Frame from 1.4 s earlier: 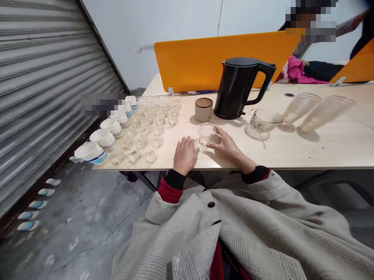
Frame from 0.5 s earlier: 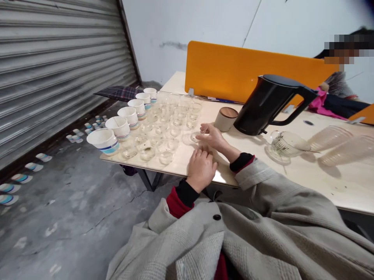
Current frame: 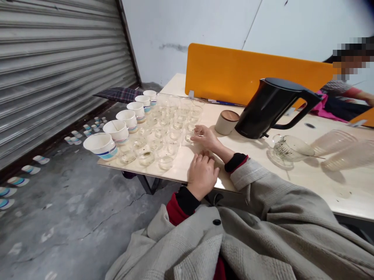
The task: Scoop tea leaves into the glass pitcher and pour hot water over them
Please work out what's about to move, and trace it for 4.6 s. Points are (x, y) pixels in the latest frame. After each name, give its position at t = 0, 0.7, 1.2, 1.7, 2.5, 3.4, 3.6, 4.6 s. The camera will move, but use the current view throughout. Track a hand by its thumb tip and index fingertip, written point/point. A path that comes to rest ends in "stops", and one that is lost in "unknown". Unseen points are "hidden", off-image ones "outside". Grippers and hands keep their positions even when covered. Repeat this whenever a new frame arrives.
stack of clear plastic cups: (351, 156) (351, 156) (351, 156) (354, 158) hidden (351, 169) stops
clear plastic cup: hidden hidden hidden hidden hidden outside outside (229, 152)
right hand: (191, 138)/(194, 130) (287, 159)/(283, 154) (365, 163)/outside (337, 159)/(357, 161) unknown

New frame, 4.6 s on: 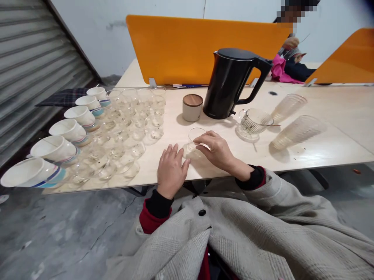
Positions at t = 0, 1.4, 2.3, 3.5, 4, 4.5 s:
beige ceramic tea canister: (192, 110) (226, 116) (196, 164) (199, 162) (201, 163) (201, 164)
round wooden lid: (193, 100) (238, 105) (203, 158) (233, 146) stops
left hand: (187, 159)/(184, 150) (187, 157)/(184, 149) (210, 176)/(193, 148) (210, 178)/(191, 149) stops
right hand: (197, 145)/(191, 143) (222, 117)/(233, 92) (194, 172)/(199, 143) (261, 134)/(271, 133) (283, 125)/(276, 123) unknown

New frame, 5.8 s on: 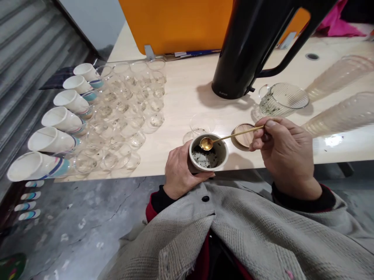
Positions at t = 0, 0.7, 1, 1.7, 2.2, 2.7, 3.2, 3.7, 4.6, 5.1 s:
beige ceramic tea canister: (207, 155) (207, 154) (206, 154) (204, 154) (205, 153) (204, 154) (200, 155) (247, 101) (194, 94) (196, 93)
round wooden lid: (244, 136) (244, 136) (244, 136) (244, 136) (244, 137) (223, 153) (203, 152) (266, 85) (196, 79) (198, 78)
long golden spoon: (231, 136) (225, 121) (223, 121) (292, 103) (304, 107) stops
left hand: (218, 176)/(196, 140) (217, 175)/(195, 139) (216, 174)/(195, 140) (213, 171)/(193, 139) (215, 172)/(194, 140) (218, 172)/(197, 139) (216, 173)/(195, 140) (216, 178)/(204, 148) (214, 172)/(207, 155) (213, 171)/(206, 155)
right hand: (263, 118)/(258, 125) (249, 127)/(238, 125) (255, 123)/(244, 122) (313, 101)/(304, 100) (240, 139)/(248, 121) (213, 177)/(210, 127) (189, 173)/(190, 135) (240, 103)/(259, 53) (187, 92)/(187, 72) (199, 82)/(204, 50)

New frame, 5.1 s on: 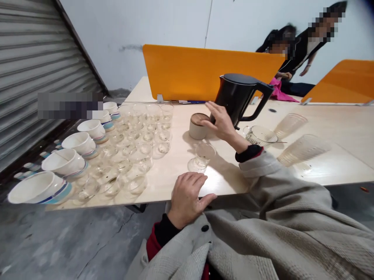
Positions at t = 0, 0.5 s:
black electric kettle: (235, 99) (229, 104)
right hand: (202, 121)/(205, 103) (260, 91)/(262, 89)

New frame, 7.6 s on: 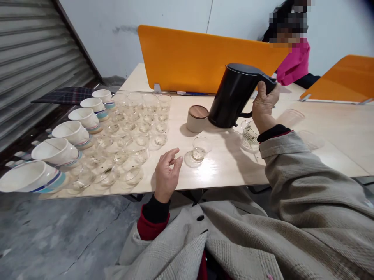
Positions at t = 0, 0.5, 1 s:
right hand: (263, 82)/(266, 78) (259, 91)/(268, 89) (257, 92)/(273, 80)

